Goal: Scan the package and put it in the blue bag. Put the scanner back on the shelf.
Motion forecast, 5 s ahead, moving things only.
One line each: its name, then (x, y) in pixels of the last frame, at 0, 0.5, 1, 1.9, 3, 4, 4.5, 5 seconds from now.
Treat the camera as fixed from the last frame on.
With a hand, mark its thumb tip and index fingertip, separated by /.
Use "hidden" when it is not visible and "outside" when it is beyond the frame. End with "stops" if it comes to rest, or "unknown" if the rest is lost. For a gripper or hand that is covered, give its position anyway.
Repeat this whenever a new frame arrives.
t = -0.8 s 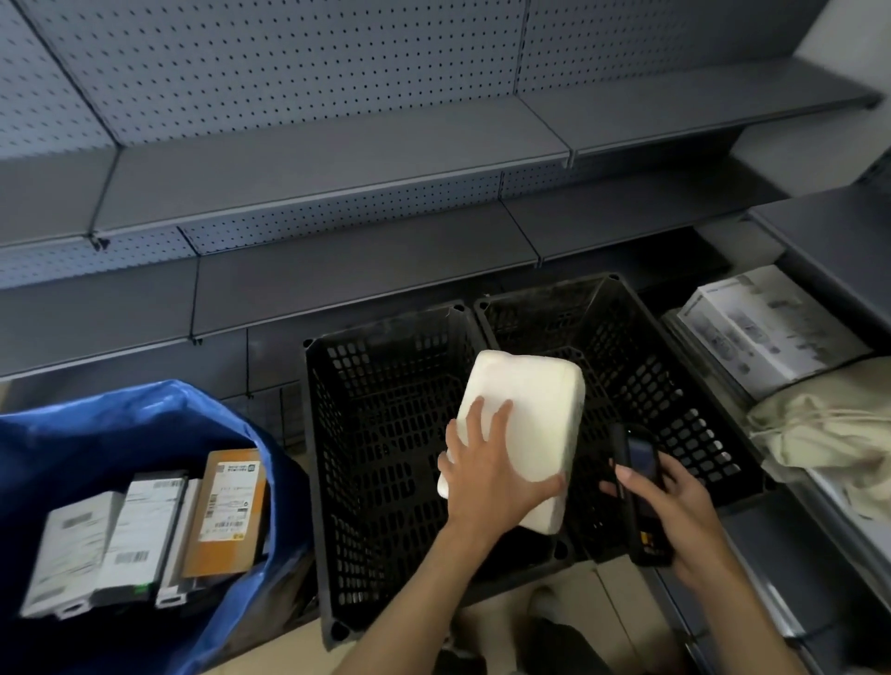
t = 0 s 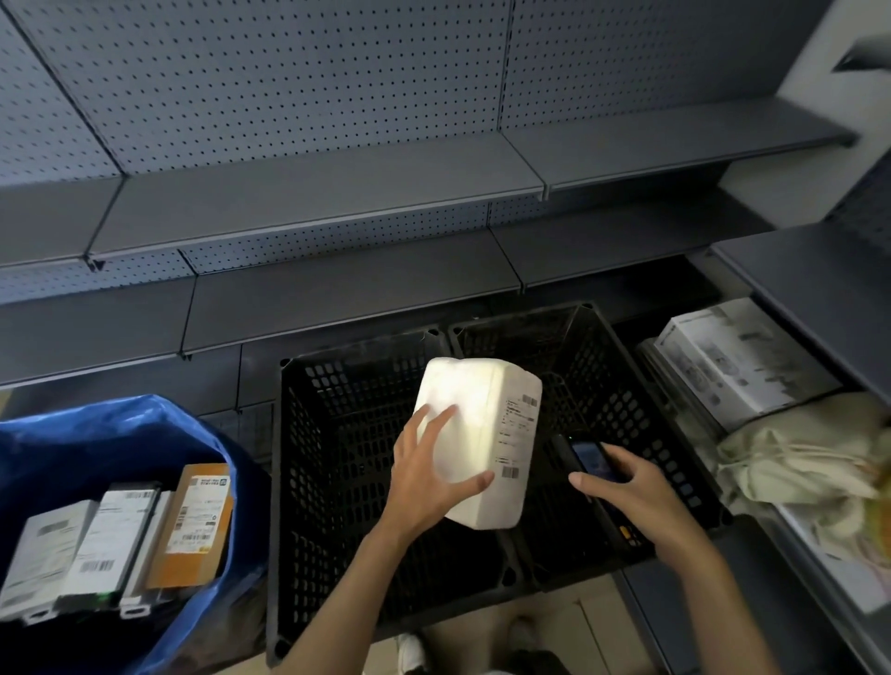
white foam package: (477, 441) (477, 440) (476, 441) (319, 441) (45, 544) (76, 529) (25, 541) (25, 541)
black handheld scanner: (603, 491) (617, 491) (630, 479) (458, 485) (113, 554) (120, 544) (127, 529) (231, 426)
left hand: (497, 477)/(454, 406) (506, 473)/(464, 402) (514, 475)/(467, 401) (326, 481)/(258, 424) outside outside outside (193, 443)/(189, 419)
right hand: (567, 476)/(574, 448) (589, 476)/(583, 465) (609, 464)/(598, 468) (426, 484)/(445, 442) (73, 573)/(109, 525) (73, 564)/(124, 507) (85, 504)/(130, 496) (223, 376)/(227, 388)

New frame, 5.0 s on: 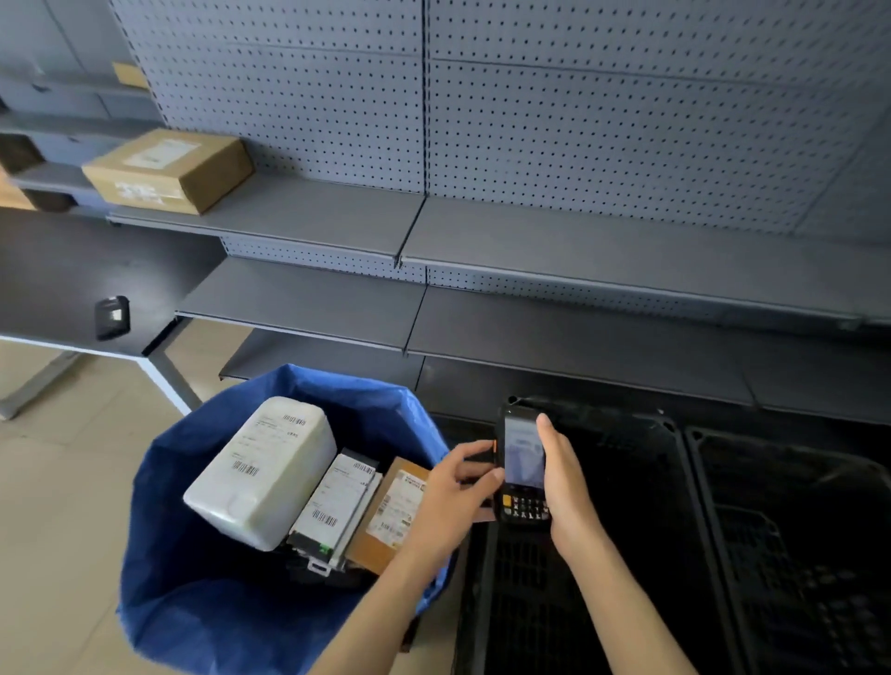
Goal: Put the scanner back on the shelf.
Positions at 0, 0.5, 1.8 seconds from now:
black handheld scanner: (523, 466) (565, 427) (508, 257)
left hand: (501, 473)/(495, 446) (542, 435)/(535, 406) (495, 261)/(494, 254)
right hand: (537, 419)/(522, 427) (569, 418)/(580, 386) (520, 272)/(530, 263)

